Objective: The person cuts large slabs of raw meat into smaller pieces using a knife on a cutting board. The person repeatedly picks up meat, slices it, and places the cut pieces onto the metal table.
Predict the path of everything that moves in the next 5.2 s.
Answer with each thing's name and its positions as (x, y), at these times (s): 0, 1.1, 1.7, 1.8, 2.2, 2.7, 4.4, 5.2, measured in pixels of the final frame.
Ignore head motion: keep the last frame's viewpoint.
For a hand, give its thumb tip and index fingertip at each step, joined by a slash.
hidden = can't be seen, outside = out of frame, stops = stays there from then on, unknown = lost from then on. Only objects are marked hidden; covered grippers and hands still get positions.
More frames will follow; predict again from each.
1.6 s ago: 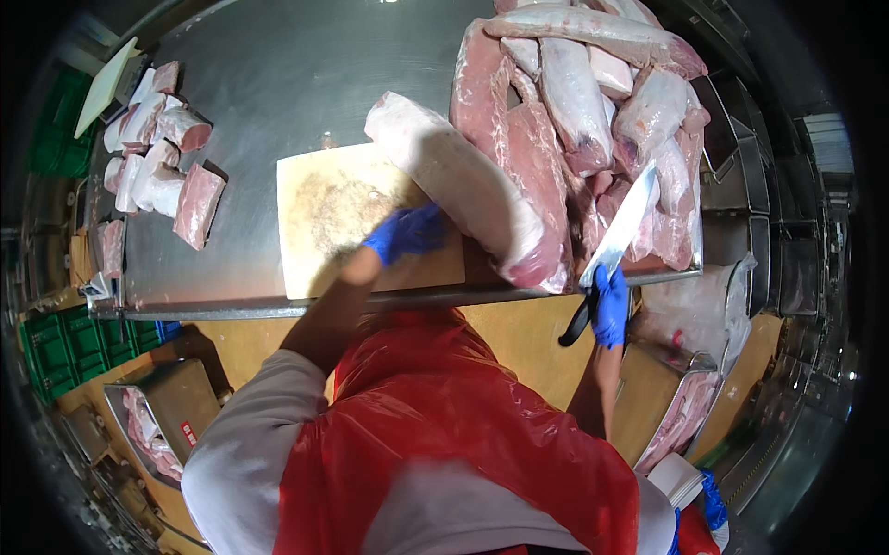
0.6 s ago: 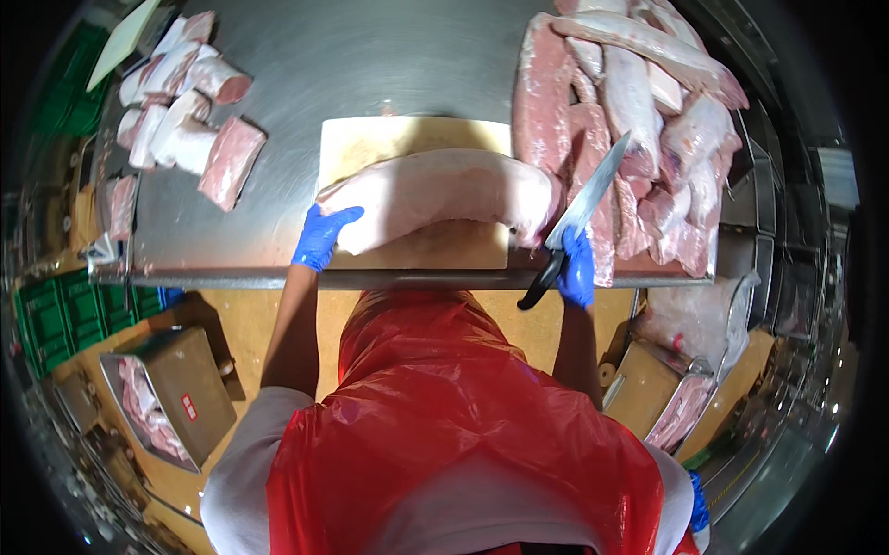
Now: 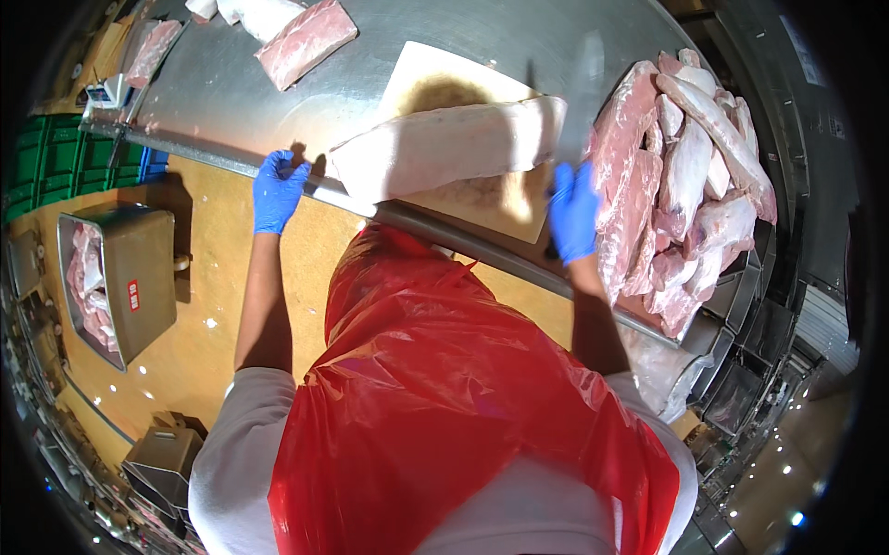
large black-handled knife: (579, 118) (436, 126) (523, 187) (533, 175) (531, 170) (527, 206) (561, 226) (576, 336)
large fat-capped pork loin: (447, 146) (474, 139) (504, 137) (504, 137) (516, 136) (557, 140) (330, 10) hidden
white-topped pork chunk: hidden (394, 162) outside (197, 69) stops
white-topped pork chunk: hidden hidden hidden hidden hidden (478, 131) outside outside
left hand: (313, 162)/(299, 156) (409, 171)/(410, 117) outside outside (492, 172)/(491, 107) (475, 149)/(477, 92) (329, 15)/(313, 2) (600, 154)/(589, 150)
right hand: (560, 169)/(565, 172) (453, 191)/(454, 183) (526, 259)/(533, 258) (537, 244)/(543, 242) (549, 229)/(551, 220) (533, 244)/(535, 233) (543, 257)/(548, 255) (552, 343)/(547, 346)

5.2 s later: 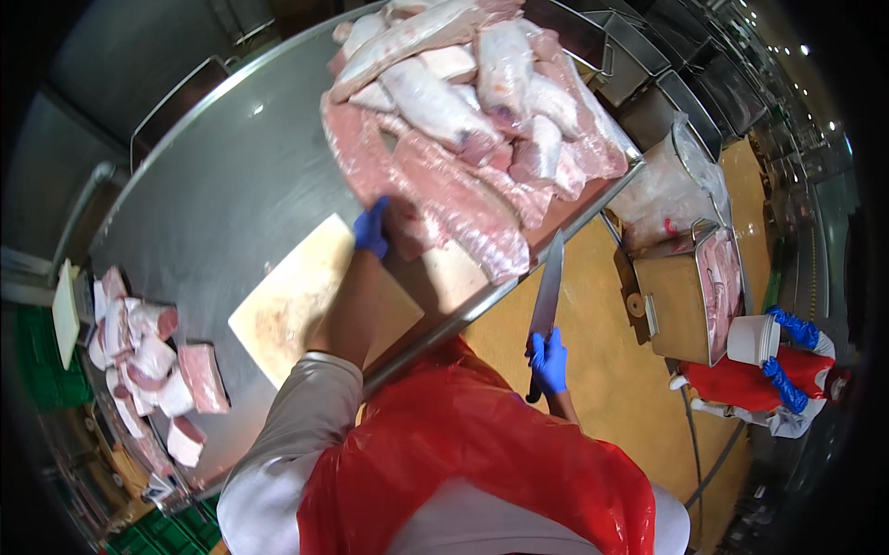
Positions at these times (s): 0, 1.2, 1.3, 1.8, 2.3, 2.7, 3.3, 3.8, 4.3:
large black-handled knife: (546, 305) (446, 285) (420, 290) (305, 335) (324, 340) (418, 353) (366, 279) (330, 273) (444, 282)
long pink pork loin: (375, 173) (307, 334) (300, 343) (307, 338) (312, 309) (308, 306) (318, 284) (321, 243) (321, 243)
pink pork chunk: hidden hidden hidden hidden (326, 371) (274, 377) (172, 345) stops
rectangular pork chunk: hidden hidden hidden hidden hidden hidden hidden (323, 301) (147, 346)
left hand: (387, 197)/(387, 199) (334, 404)/(321, 384) (328, 411)/(297, 390) (346, 385)/(288, 365) (337, 381)/(292, 364) (256, 387)/(232, 380) (348, 317)/(292, 299) (329, 333)/(290, 310) (147, 347)/(127, 349)
right hand: (534, 336)/(537, 340) (459, 324)/(465, 324) (443, 332)/(448, 329) (348, 361)/(353, 355) (371, 357)/(362, 350) (456, 364)/(461, 356) (416, 293)/(415, 284) (371, 288)/(367, 279) (478, 315)/(486, 309)

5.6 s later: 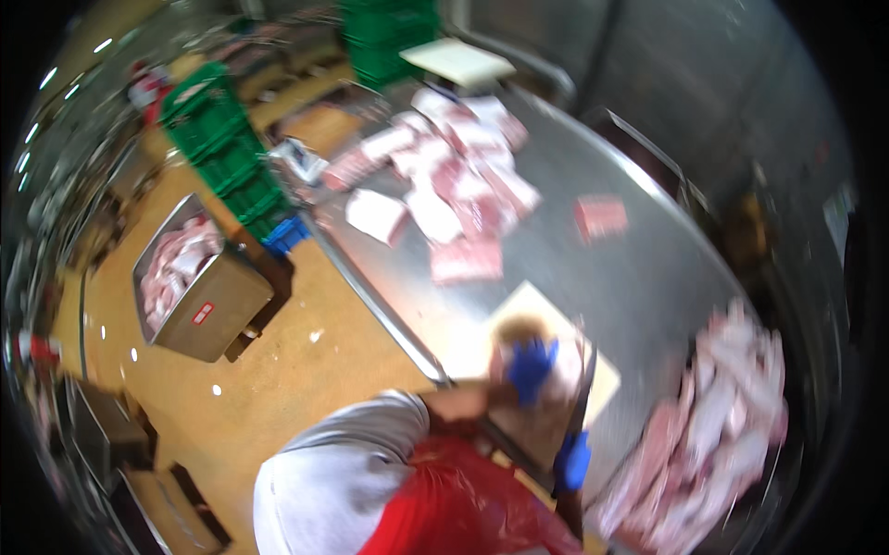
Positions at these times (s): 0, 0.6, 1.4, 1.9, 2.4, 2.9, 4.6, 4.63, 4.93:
large black-handled knife: (581, 402) (578, 384) (562, 330) (569, 455) (600, 453) (588, 405) (638, 542) (639, 540) outside
long pink pork loin: (542, 368) (542, 374) (542, 361) (511, 283) (501, 145) (501, 145) hidden hidden hidden
thin pork end slice: hidden hidden (577, 357) (577, 357) (566, 393) (340, 269) hidden hidden hidden
left hand: (543, 387)/(554, 344) (541, 370)/(541, 348) (539, 386)/(549, 339) (524, 267)/(523, 270) (565, 403)/(577, 397) (339, 258)/(345, 256) (624, 478)/(624, 478) (624, 476)/(625, 479) (634, 442)/(640, 448)
right hand: (570, 434)/(576, 430) (569, 421)/(577, 407) (566, 392)/(566, 390) (562, 493)/(567, 494) (578, 477)/(582, 481) (574, 437)/(574, 442) (613, 554)/outside (615, 553)/(612, 554) outside

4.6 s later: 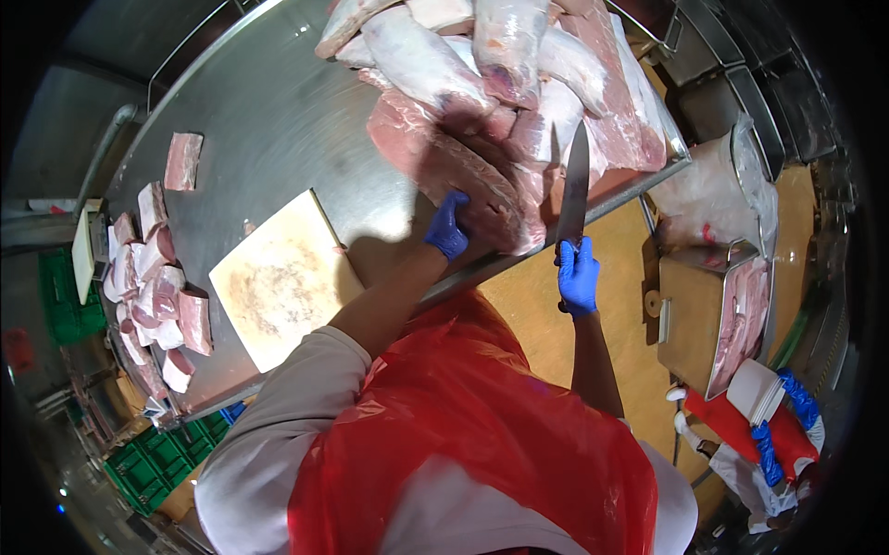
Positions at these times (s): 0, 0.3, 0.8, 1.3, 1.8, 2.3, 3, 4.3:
large black-handled knife: (572, 201) (588, 233) (420, 246) (283, 266) (337, 290) (347, 302) (343, 221) (355, 269)
long pink pork loin: (451, 169) (363, 220) (269, 287) (277, 282) (282, 279) (290, 247) (294, 232) (315, 234)
white-topped pork chunk: hidden hidden hidden hidden hidden (301, 285) (151, 209) (151, 209)
left hand: (458, 195)/(467, 190) (357, 217)/(371, 209) (271, 372)/(279, 368) (304, 315)/(256, 288) (302, 313)/(260, 289) (275, 312)/(248, 294) (311, 256)/(268, 231) (287, 283)/(260, 267)
right hand: (568, 244)/(570, 245) (571, 270)/(576, 271) (434, 287)/(440, 279) (319, 297)/(322, 289) (374, 321)/(374, 317) (379, 321)/(381, 314) (384, 260)/(393, 254) (399, 297)/(398, 288)

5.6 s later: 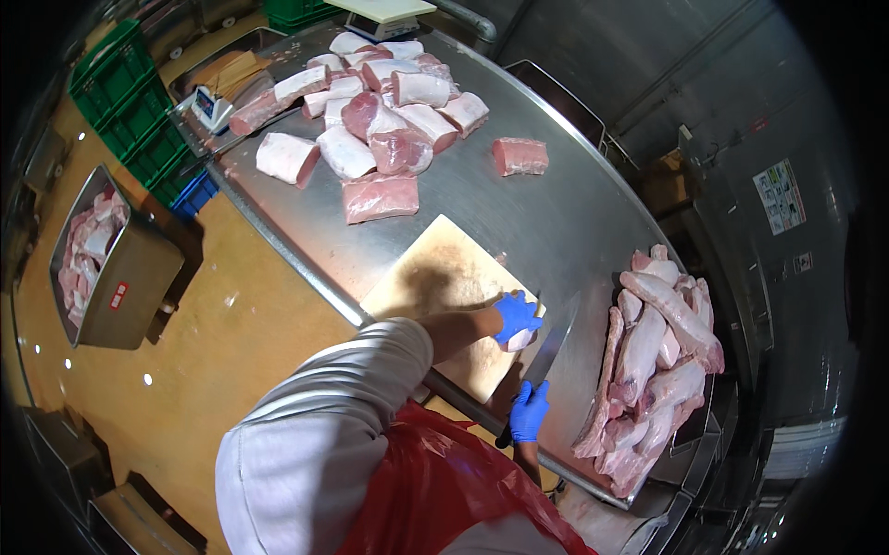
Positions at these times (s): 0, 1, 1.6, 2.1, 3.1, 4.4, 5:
large black-handled knife: (546, 354) (527, 348) (542, 455) (585, 464) (550, 534) (591, 407) (542, 333)
cream cutting board: (451, 302) (451, 302) (471, 329) (515, 358) (492, 351) stops
long fat-capped pork loin: (676, 315) (676, 315) (676, 315) (676, 315) (691, 335) (550, 336) (544, 336)
left hand: (501, 345)/(530, 323) (355, 237)/(346, 215) (451, 289)/(431, 268) (556, 343)/(562, 315) (675, 334)/(693, 323) (535, 387)/(533, 350) (534, 390)/(523, 343)
right hand: (526, 383)/(531, 387) (509, 365)/(511, 366) (523, 462)/(520, 466) (561, 480)/(560, 482) (534, 530)/(528, 533) (578, 440)/(582, 436) (548, 380)/(552, 375)

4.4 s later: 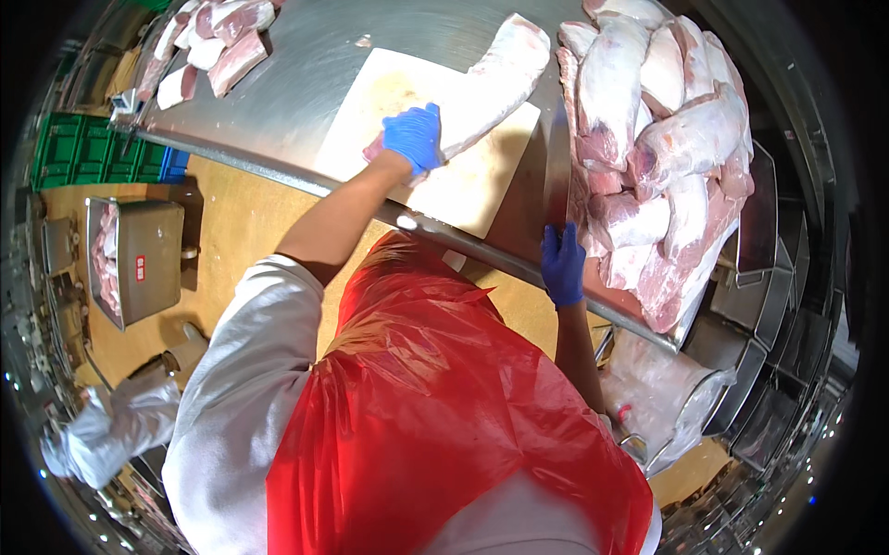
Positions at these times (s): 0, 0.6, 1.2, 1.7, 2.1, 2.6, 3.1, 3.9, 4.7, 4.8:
large black-handled knife: (557, 180) (446, 96) (426, 107) (547, 190) (542, 174) (552, 223) (476, 149) (529, 216) (545, 189) (540, 186)
long fat-capped pork loin: (472, 100) (470, 104) (498, 85) (508, 88) (506, 79) (469, 87) (440, 107) (465, 88) (465, 76) (454, 73)
tapered pork chunk: hidden hidden (420, 160) (282, 42) (245, 21) stops
white-topped pork chunk: hidden hidden hidden hidden hidden hidden hidden (335, 123) (206, 62) (206, 62)
left hand: (446, 160)/(426, 114) (448, 165)/(404, 110) (433, 154)/(413, 118) (240, 16)/(262, 14) (479, 95)/(447, 57) (453, 120)/(446, 73) (427, 161)/(388, 100) (331, 105)/(333, 103) (480, 100)/(457, 54) (464, 89)/(441, 56)
right hand: (548, 233)/(557, 227) (476, 151)/(481, 144) (477, 146)/(477, 139) (549, 252)/(551, 249) (532, 224)/(539, 226) (538, 264)/(544, 268) (505, 203)/(509, 198) (549, 260)/(554, 255) (548, 235)/(554, 235) (545, 240)/(551, 241)

